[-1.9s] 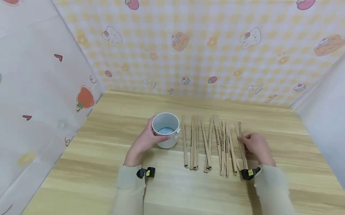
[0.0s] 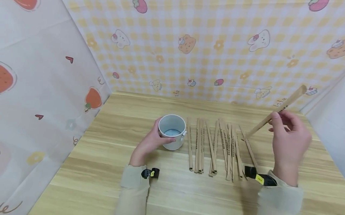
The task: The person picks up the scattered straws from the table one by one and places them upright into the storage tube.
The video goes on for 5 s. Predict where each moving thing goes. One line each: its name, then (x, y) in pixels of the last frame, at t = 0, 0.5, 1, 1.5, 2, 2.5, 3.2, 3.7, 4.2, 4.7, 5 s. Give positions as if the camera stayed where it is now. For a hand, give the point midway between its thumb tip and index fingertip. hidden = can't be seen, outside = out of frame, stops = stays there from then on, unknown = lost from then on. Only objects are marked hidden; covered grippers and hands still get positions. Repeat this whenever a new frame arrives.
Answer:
paper-wrapped brown straw: (275, 113) (242, 100) (204, 97) (180, 105) (173, 111) stops
paper-wrapped brown straw: (250, 150) (250, 150) (250, 150) (250, 150) (250, 150) (250, 150) (250, 150) (250, 150) (250, 150) (242, 147) (242, 147)
right hand: (274, 113) (241, 100) (204, 96) (179, 102) (171, 110) (173, 113) (214, 111) (237, 123) (243, 135) (241, 142) (241, 141)

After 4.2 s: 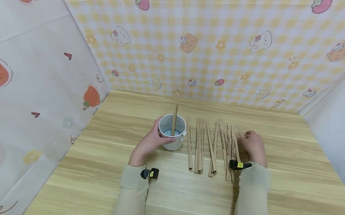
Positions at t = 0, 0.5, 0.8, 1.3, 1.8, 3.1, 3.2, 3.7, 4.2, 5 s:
paper-wrapped brown straw: (241, 135) (244, 149) (243, 148) (242, 148) (247, 134) (219, 93) (213, 94) (190, 102) (180, 110) (176, 114)
right hand: (243, 136) (241, 142) (241, 142) (243, 139) (247, 123) (218, 91) (213, 92) (189, 100) (179, 108) (179, 111)

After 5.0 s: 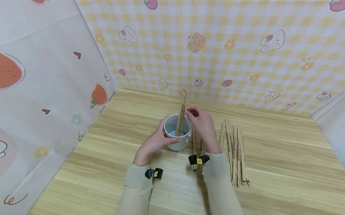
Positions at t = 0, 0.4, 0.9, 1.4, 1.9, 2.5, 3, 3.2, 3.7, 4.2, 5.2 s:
paper-wrapped brown straw: (243, 156) (243, 156) (243, 156) (243, 156) (243, 156) (243, 156) (242, 154) (243, 154) (248, 150) (254, 131) (243, 97)
right hand: (185, 111) (197, 106) (219, 111) (237, 118) (248, 134) (243, 143) (242, 146) (242, 147) (246, 140) (257, 120) (238, 95)

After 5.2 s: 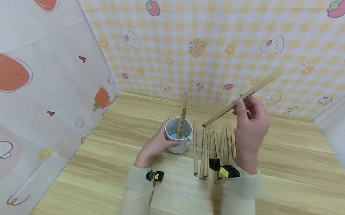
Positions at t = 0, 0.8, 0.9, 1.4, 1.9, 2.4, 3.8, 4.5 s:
paper-wrapped brown straw: (241, 99) (203, 102) (200, 105) (190, 112) (185, 116) stops
right hand: (238, 98) (201, 101) (198, 102) (189, 109) (184, 113) (186, 112) (237, 129) (239, 141)

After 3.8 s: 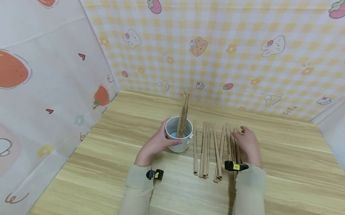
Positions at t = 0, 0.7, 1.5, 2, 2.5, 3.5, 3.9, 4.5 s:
paper-wrapped brown straw: (243, 160) (243, 160) (239, 153) (243, 147) (243, 129) (237, 100) (231, 99) (206, 104)
right hand: (237, 128) (239, 141) (235, 147) (242, 135) (243, 119) (234, 100) (226, 100) (203, 104)

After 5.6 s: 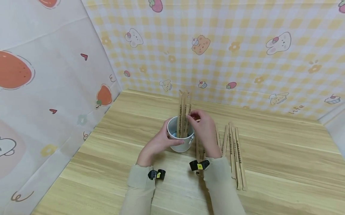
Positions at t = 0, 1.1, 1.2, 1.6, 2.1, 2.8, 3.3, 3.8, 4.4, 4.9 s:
paper-wrapped brown straw: (240, 158) (240, 158) (240, 158) (240, 158) (240, 158) (240, 156) (237, 156) (241, 154) (243, 134) (240, 117)
right hand: (186, 116) (216, 115) (222, 117) (238, 125) (242, 135) (237, 144) (235, 144) (241, 142) (245, 123) (244, 109)

